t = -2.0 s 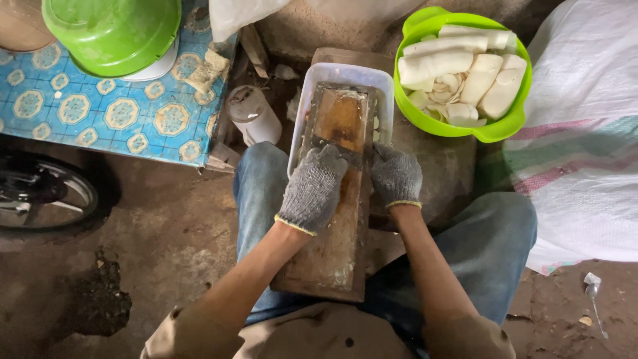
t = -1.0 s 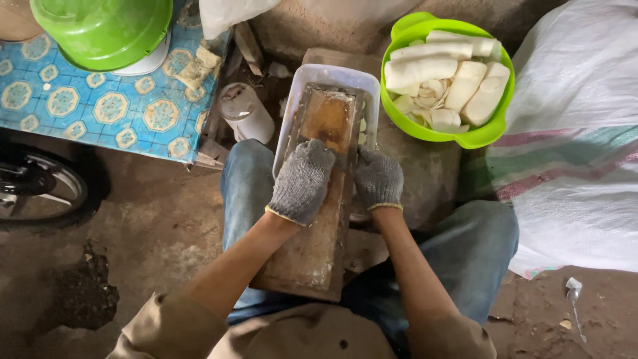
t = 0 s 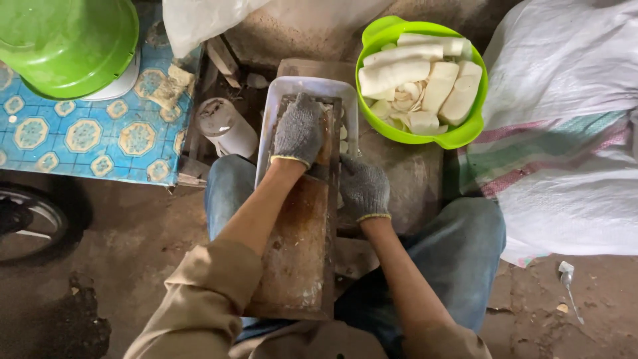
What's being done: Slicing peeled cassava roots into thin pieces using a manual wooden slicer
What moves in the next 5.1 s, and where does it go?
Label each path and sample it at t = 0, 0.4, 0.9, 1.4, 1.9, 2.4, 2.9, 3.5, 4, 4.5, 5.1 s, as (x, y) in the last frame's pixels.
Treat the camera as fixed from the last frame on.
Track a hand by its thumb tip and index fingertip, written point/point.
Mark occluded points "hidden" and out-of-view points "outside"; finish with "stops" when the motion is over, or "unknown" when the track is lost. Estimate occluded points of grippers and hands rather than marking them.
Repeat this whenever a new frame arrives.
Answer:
left hand: (319, 114)/(316, 118) (319, 114)/(315, 112) (319, 113)/(312, 104) (315, 128)/(306, 117) (310, 151)/(305, 147) (313, 170)/(305, 163) (300, 193)/(300, 187) (295, 222)/(296, 219) (305, 207)/(300, 207) (307, 193)/(305, 189) (297, 143)/(302, 139)

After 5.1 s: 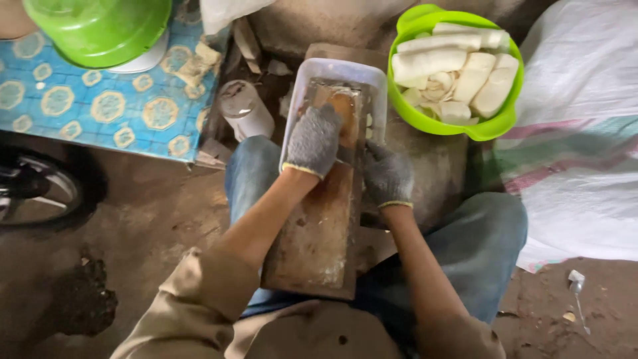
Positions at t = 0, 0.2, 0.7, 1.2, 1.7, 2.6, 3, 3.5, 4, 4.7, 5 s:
left hand: (328, 123)/(333, 120) (339, 103)/(339, 106) (349, 93)/(342, 86) (348, 93)/(344, 88) (345, 96)/(340, 95) (343, 121)/(344, 120) (341, 134)/(339, 130) (345, 155)/(335, 143) (339, 175)/(334, 165) (329, 184)/(332, 181) (329, 182)/(332, 180)

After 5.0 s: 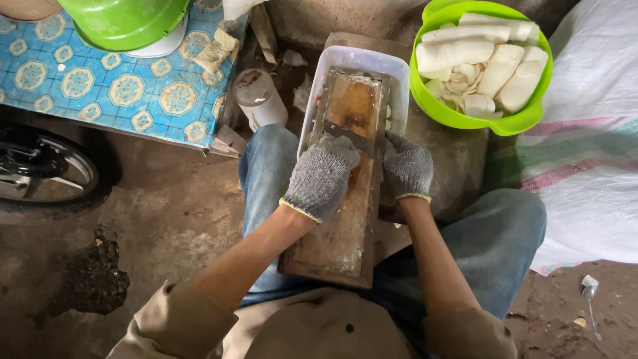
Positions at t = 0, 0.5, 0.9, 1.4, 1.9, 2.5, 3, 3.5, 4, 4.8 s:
left hand: (347, 170)/(350, 169) (357, 161)/(356, 156) (357, 157)/(361, 150) (366, 149)/(367, 147) (364, 151)/(371, 146) (363, 150)/(364, 147) (364, 135)/(368, 135) (371, 98)/(366, 101) (374, 84)/(370, 80) (385, 80)/(374, 69)

